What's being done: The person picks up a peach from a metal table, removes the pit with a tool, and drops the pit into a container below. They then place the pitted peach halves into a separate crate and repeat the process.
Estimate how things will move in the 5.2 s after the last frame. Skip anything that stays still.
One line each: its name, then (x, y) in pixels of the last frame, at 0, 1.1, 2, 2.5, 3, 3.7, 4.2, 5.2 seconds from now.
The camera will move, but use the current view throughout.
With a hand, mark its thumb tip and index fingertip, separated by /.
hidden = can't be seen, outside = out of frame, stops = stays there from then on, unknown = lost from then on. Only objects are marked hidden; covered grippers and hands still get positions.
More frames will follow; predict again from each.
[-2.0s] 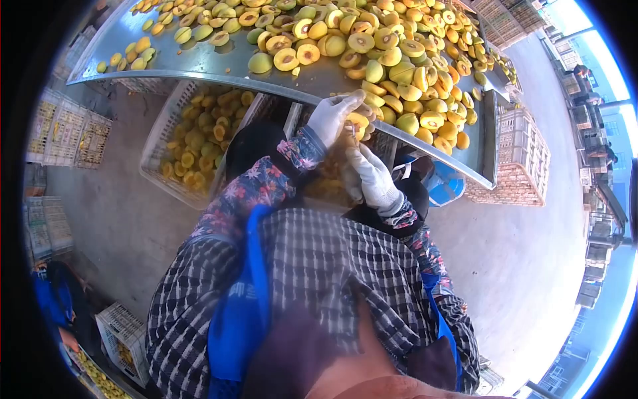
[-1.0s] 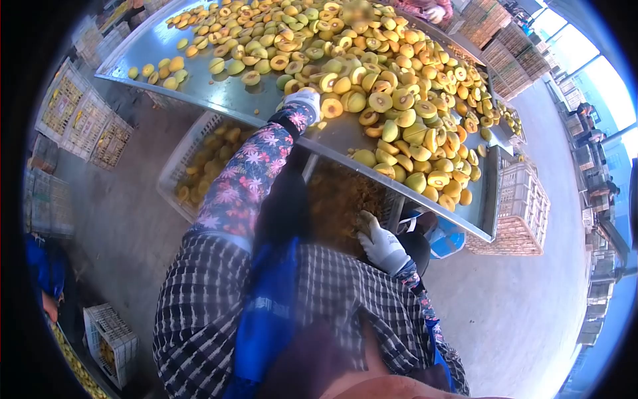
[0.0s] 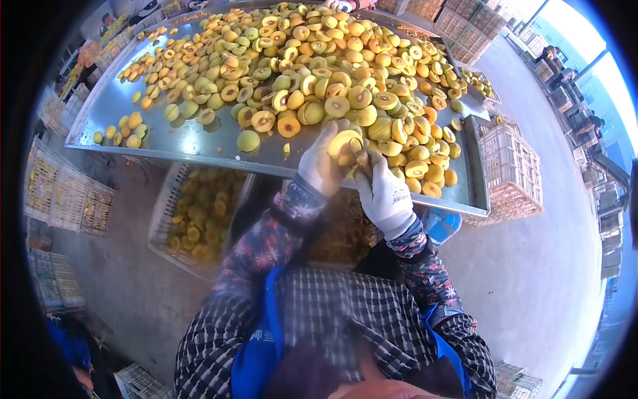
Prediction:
metal pitting tool: (360, 156) (328, 147) (361, 223) (357, 201) (352, 172) (313, 127) (309, 127) hidden
yellow peach half: (345, 147) (325, 129) hidden hidden hidden hidden hidden hidden
orange-yellow peach half: (288, 127) (288, 127) (288, 127) (296, 124) (308, 120) (303, 111) (302, 110) (329, 129)
left hand: (328, 124)/(346, 126) (312, 107)/(334, 121) (240, 148)/(235, 143) (293, 131)/(294, 118) (297, 108)/(304, 105) (287, 94)/(305, 99) (285, 94)/(303, 99) (327, 109)/(334, 115)
right hand: (360, 175)/(368, 154) (336, 153)/(325, 159) (363, 238)/(362, 218) (348, 237)/(348, 214) (352, 187)/(351, 171) (315, 140)/(321, 126) (311, 124)/(306, 132) (331, 157)/(320, 158)

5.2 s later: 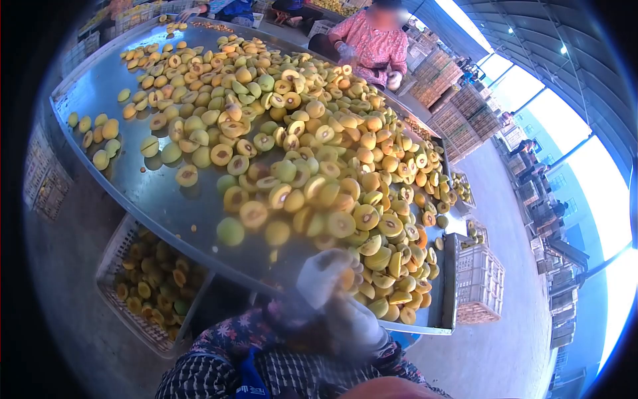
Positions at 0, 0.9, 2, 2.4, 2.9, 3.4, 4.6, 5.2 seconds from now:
metal pitting tool: hidden hidden hidden hidden hidden (339, 352) (359, 333) (350, 338)
orange-yellow peach half: (345, 277) (364, 309) (363, 310) (364, 312) (369, 318) (230, 277) hidden hidden
yellow peach half: (277, 233) (277, 233) (277, 233) (277, 233) (277, 233) (277, 233) (339, 315) (346, 328)
left hand: (350, 256)/(352, 260) (374, 302)/(377, 302) (373, 301)/(376, 302) (374, 303)/(377, 303) (377, 305)/(380, 308) (230, 265)/(231, 250) (336, 297)/(354, 289) (345, 313)/(358, 305)
right hand: (339, 305)/(325, 301) (371, 331)/(349, 328) (368, 328)/(350, 329) (369, 330)/(351, 330) (367, 333)/(357, 339) (345, 365)/(343, 347) (357, 352)/(366, 335) (344, 357)/(359, 341)

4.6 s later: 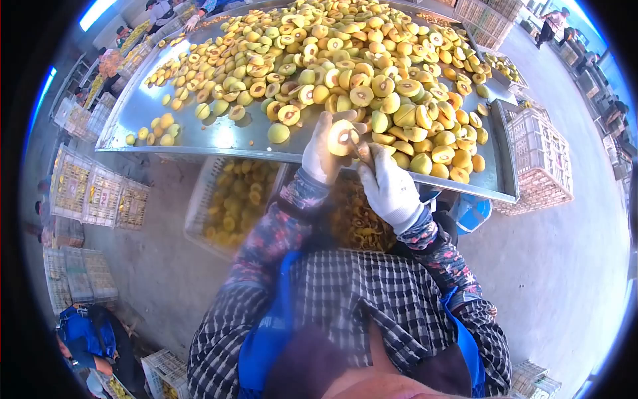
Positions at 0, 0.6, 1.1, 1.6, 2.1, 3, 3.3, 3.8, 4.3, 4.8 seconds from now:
metal pitting tool: (360, 148) (359, 160) (367, 162) (361, 173) (362, 173) (375, 200) (379, 190) (358, 160) (362, 169) hidden
yellow peach half: (342, 138) (352, 150) (360, 145) (361, 161) (346, 164) hidden hidden hidden hidden hidden
greenish peach half: (278, 133) (278, 133) (278, 133) (278, 133) (278, 133) (275, 124) (312, 133) (353, 152) (353, 146) (319, 153)
left hand: (323, 113)/(351, 116) (338, 127)/(359, 129) (344, 132)/(352, 116) (356, 129)/(368, 145) (336, 132)/(348, 143) (280, 121)/(274, 117) (290, 115)/(318, 115) (334, 126)/(361, 135) (350, 145)/(352, 131) (294, 139)/(315, 135)
right hand: (365, 169)/(369, 150) (362, 184)/(369, 162) (370, 181)/(376, 167) (370, 181)/(357, 188) (379, 185)/(359, 191) (381, 215)/(376, 201) (381, 206)/(382, 180) (362, 178)/(366, 160) (364, 180)/(363, 169) (340, 184)/(329, 167)

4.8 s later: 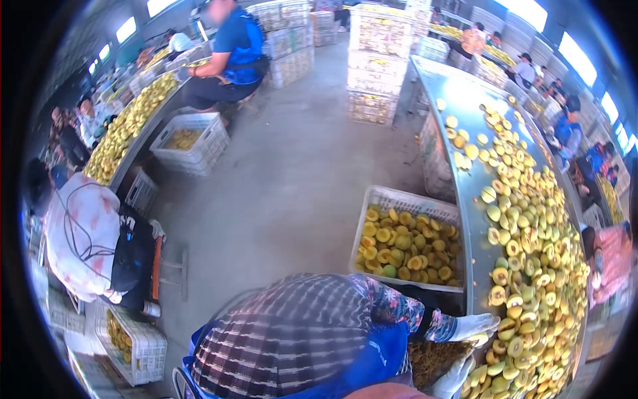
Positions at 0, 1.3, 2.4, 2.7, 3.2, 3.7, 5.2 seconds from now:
metal pitting tool: hidden (462, 366) hidden hidden hidden hidden (467, 378)
greenish peach half: (478, 338) (472, 349) hidden hidden hidden hidden hidden
heap of peach halves: hidden (535, 329) (524, 351) (517, 334) (496, 342) (513, 340) (500, 348)
left hand: (494, 322)/(492, 332) (488, 339)/(485, 347) (524, 319)/(539, 301) (516, 301)/(531, 294) (485, 300)/(505, 284) (491, 334)/(514, 323) (495, 354)/(488, 365)
right hand: (457, 363)/(468, 350) (459, 378)/(449, 370) (508, 383)/(520, 378) (525, 351)/(538, 341) outside outside (455, 384)/(463, 386)

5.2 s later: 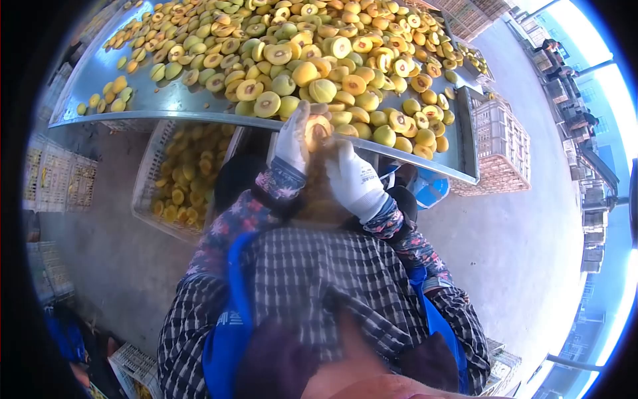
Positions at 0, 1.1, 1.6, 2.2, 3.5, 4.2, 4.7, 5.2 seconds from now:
metal pitting tool: (325, 145) (333, 159) (337, 161) (328, 156) (346, 190) (330, 132) (325, 147) (322, 158)
orange-yellow peach half: (318, 132) (329, 142) (331, 149) (330, 144) hidden hidden hidden hidden
yellow peach half: (266, 104) (266, 104) (266, 104) (266, 104) (270, 105) (321, 120) (321, 130) (322, 143)
left hand: (301, 104)/(320, 110) (323, 126)/(335, 131) (318, 117)/(338, 133) (316, 112)/(332, 125) (274, 110)/(266, 89) (298, 96)/(321, 94) (311, 105)/(325, 114) (311, 111)/(325, 126)
right hand: (328, 162)/(335, 150) (336, 172)/(332, 166) (345, 168)/(333, 175) (333, 172)/(312, 167) (347, 201)/(350, 186) (331, 152)/(339, 136) (327, 167)/(335, 152) (325, 173)/(330, 148)

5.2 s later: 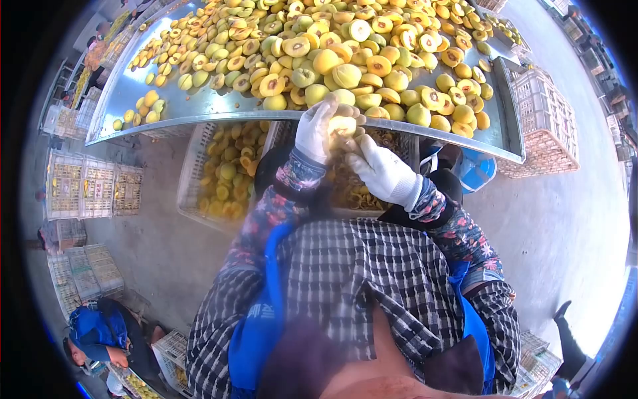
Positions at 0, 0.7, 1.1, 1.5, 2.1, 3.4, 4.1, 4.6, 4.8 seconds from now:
metal pitting tool: (346, 143) (346, 143) (346, 148) (352, 156) (373, 178) (336, 114) (336, 128) (341, 135) (336, 136)
yellow peach half: hidden hidden hidden hidden (297, 78) (323, 101) (328, 109) (340, 119) (337, 122)
left hand: (326, 96)/(344, 110) (324, 101)/(348, 110) (328, 109)/(347, 110) (324, 97)/(348, 111) (298, 92)/(287, 75) (328, 129)/(320, 68) (301, 89)/(328, 92) (333, 86)/(351, 105) (320, 88)/(348, 107)
right hand: (351, 158)/(355, 132) (354, 149)/(344, 158) (351, 156)/(343, 164) (363, 163)/(348, 164) (378, 191)/(375, 169) (339, 133)/(348, 119) (341, 153)/(345, 139) (342, 150)/(344, 136) (346, 147)/(335, 149)

